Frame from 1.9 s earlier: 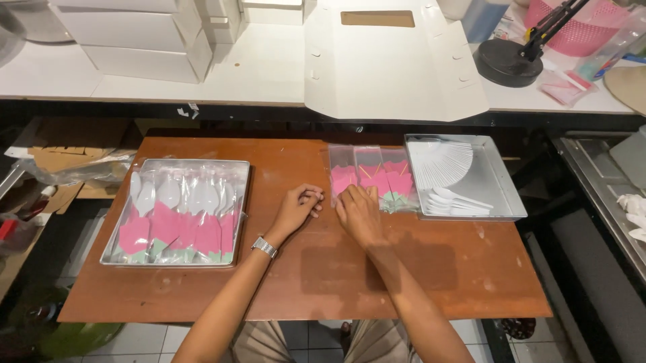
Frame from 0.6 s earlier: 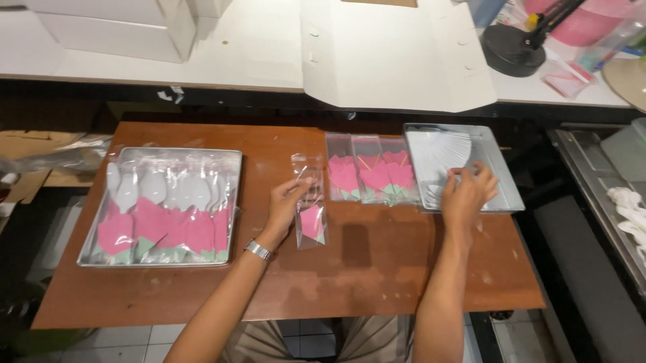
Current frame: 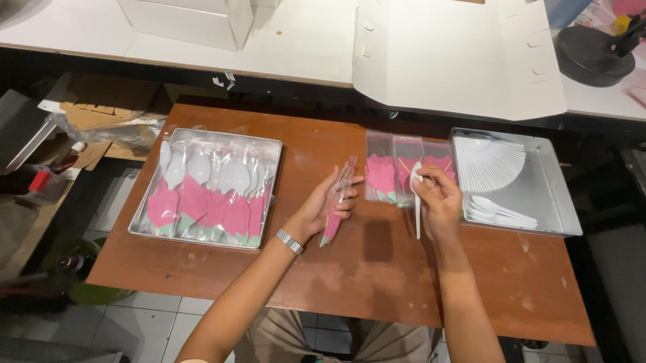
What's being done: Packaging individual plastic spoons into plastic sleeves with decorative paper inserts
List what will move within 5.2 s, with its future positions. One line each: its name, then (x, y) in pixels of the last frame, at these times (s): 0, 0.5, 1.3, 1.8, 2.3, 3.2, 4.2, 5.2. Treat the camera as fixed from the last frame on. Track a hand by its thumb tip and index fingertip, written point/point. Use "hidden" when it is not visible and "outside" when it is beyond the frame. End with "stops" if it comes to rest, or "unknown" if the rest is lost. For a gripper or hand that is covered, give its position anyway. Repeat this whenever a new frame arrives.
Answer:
clear sleeve with pink paper flower: (337, 204) (353, 217) (354, 224) (352, 225) (354, 227) (351, 221) (141, 205) (167, 188)
white plastic spoon: (417, 200) (415, 175) (406, 185) (383, 203) (380, 208) (355, 223) (145, 188) (164, 187)
left hand: (341, 170)/(363, 177) (366, 191)/(373, 190) (372, 208)/(370, 198) (371, 208)/(370, 198) (373, 205)/(377, 193) (365, 192)/(366, 190) (153, 174)/(135, 150) (173, 180)/(141, 155)
right hand: (417, 180)/(421, 171) (442, 173)/(441, 170) (428, 173)/(427, 165) (396, 184)/(399, 168) (389, 187)/(398, 171) (475, 167)/(471, 164) (460, 180)/(454, 175) (372, 207)/(372, 197)

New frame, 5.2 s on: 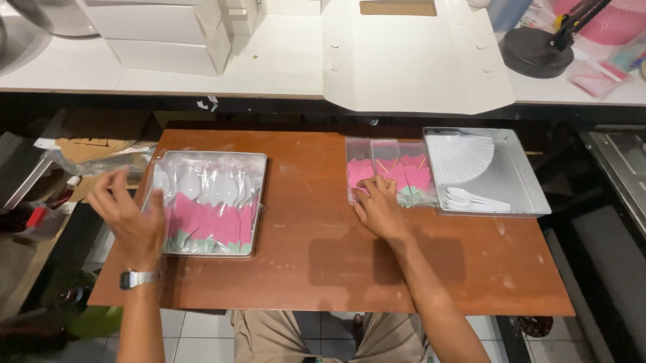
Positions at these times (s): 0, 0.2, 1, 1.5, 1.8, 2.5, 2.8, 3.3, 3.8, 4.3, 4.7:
clear sleeve with pink paper flower: (359, 169) (359, 169) (359, 169) (359, 169) (332, 198) (329, 214) (329, 217) (316, 216) (330, 216) (336, 228) (335, 229)
white plastic spoon: hidden hidden hidden hidden hidden hidden hidden (418, 185) (403, 188) (394, 174) (373, 186)
left hand: (165, 191)/(135, 172) (302, 231)/(293, 214) (331, 181)/(335, 182) (333, 179)/(335, 175) (322, 170)/(318, 164) (332, 177)/(333, 174) (332, 181)/(335, 178) (312, 169)/(339, 175) (334, 181)/(337, 188) (350, 202)/(351, 195) (353, 204)/(355, 198)
right hand: (354, 205)/(353, 195) (357, 196)/(356, 195) (350, 196)/(354, 196) (351, 190)/(355, 193) (338, 199)/(339, 207) (454, 190)/(456, 193) (479, 161)/(477, 162) (429, 160)/(424, 161) (405, 167)/(404, 162) (415, 165)/(412, 160) (384, 173)/(386, 164)

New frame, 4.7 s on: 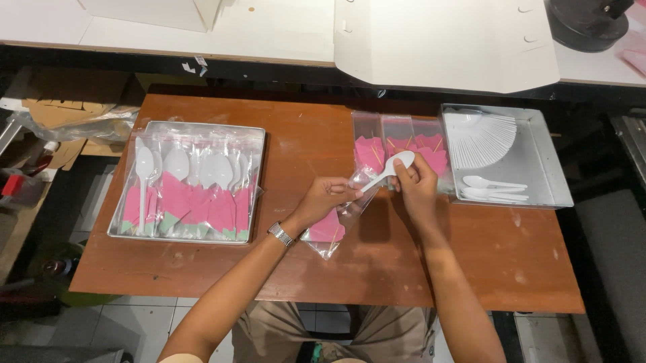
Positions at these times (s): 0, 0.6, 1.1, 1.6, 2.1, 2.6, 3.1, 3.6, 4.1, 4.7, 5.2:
clear sleeve with pink paper flower: (336, 214) (335, 217) (338, 216) (343, 218) (346, 220) (347, 220) (352, 225) (352, 221) (285, 187) (162, 198) (177, 191)
white plastic spoon: (384, 174) (366, 195) (368, 194) (369, 187) (362, 192) (366, 188) (359, 199) (351, 209) (278, 175) (221, 181) (175, 185)
left hand: (361, 197)/(363, 188) (360, 192)/(363, 188) (360, 190)/(364, 187) (359, 194)/(364, 190) (360, 195)/(365, 188) (359, 193)/(365, 188) (360, 195)/(367, 190) (365, 197)/(368, 188) (291, 164)/(280, 141) (174, 174)/(133, 141) (356, 185)/(359, 176)
right hand: (398, 161)/(399, 150) (374, 170)/(380, 159) (377, 167)/(384, 159) (386, 162)/(394, 158) (373, 168)/(381, 164) (378, 166)/(388, 163) (368, 173)/(374, 171) (382, 174)/(362, 168) (392, 173)/(374, 172) (388, 175)/(379, 176) (365, 188)/(365, 186)

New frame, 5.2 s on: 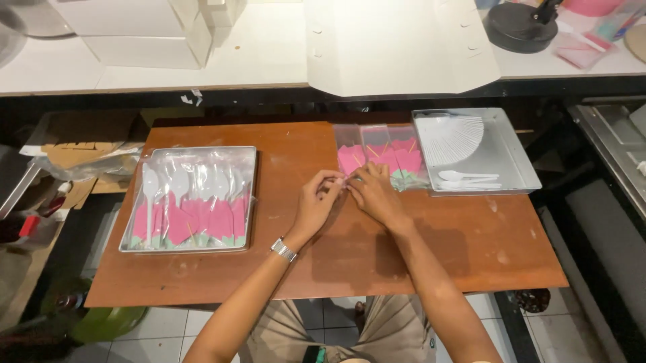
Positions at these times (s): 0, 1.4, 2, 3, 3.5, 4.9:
clear sleeve with pink paper flower: (350, 154) (328, 205) (331, 205) (328, 206) (345, 221) (349, 217)
white plastic spoon: hidden hidden (496, 159) (389, 167) (401, 165) (369, 186)
left hand: (339, 183)/(341, 175) (335, 169)/(337, 164) (337, 172)/(341, 170) (333, 175)/(339, 170) (353, 193)/(354, 189) (353, 191)/(359, 188)
right hand: (350, 189)/(350, 187) (443, 176)/(445, 173) (498, 144)/(495, 147) (408, 150)/(404, 149) (423, 149)/(419, 151) (373, 165)/(372, 153)

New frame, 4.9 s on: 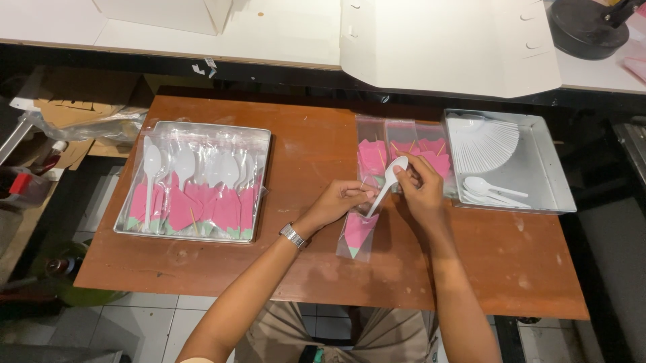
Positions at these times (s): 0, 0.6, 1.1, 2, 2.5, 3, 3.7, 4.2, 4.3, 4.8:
clear sleeve with pink paper flower: (361, 219) (366, 223) (364, 225) (218, 186) (223, 190) stops
white plastic spoon: (387, 187) (378, 192) (365, 213) (218, 177) (224, 188) stops
clear sleeve with pink paper flower: (371, 151) (371, 151) (371, 151) (371, 151) (371, 151) (371, 151) (341, 189) (338, 185) (339, 187) (401, 152)
left hand: (374, 196)/(380, 193) (378, 201)/(383, 192) (377, 200)/(381, 191) (226, 178)/(203, 142) (331, 200)/(330, 189) (347, 161)/(348, 158) (347, 167)/(348, 164) (345, 162)/(342, 157) (346, 163)/(340, 159) (350, 162)/(349, 153)
right hand: (397, 168)/(398, 154) (386, 173)/(394, 157) (383, 176)/(373, 179) (386, 176)/(372, 173) (367, 196)/(369, 180) (370, 181)/(370, 179) (470, 174)/(470, 168) (392, 172)/(395, 163) (347, 194)/(360, 167) (402, 164)/(428, 141)

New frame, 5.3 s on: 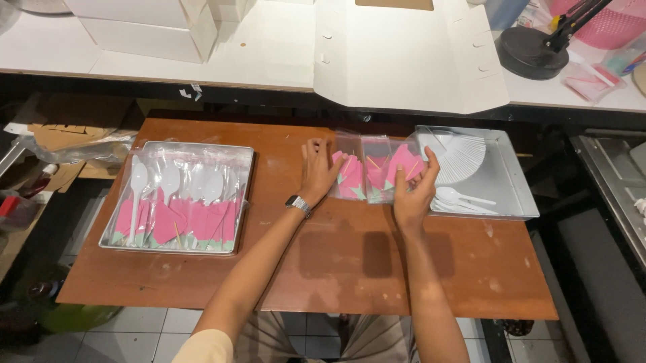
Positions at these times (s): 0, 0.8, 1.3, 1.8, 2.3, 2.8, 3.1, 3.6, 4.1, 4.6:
clear sleeve with pink paper flower: (406, 163) (327, 221) (329, 217) (298, 212) (322, 223) (325, 226) (325, 225) (337, 228) stops
white plastic spoon: hidden (458, 195) (463, 174) (408, 174) (397, 178) (376, 175) (373, 178) (360, 186) (360, 188) (356, 192)
left hand: (343, 158)/(331, 144) (333, 188)/(337, 187) (322, 186)/(328, 189) (279, 163)/(308, 171) (332, 195)/(338, 191) (341, 202)/(339, 196) (340, 201)/(340, 193) (335, 209)/(345, 186) (330, 227)/(344, 186) (330, 229)/(345, 188)
right hand: (400, 170)/(424, 151) (445, 195)/(443, 189) (475, 176)/(474, 174) (428, 168)/(429, 164) (416, 168)/(415, 166) (395, 170)/(396, 171) (393, 171)/(395, 171) (372, 176)/(374, 170) (375, 177)/(380, 159) (369, 180)/(372, 164)

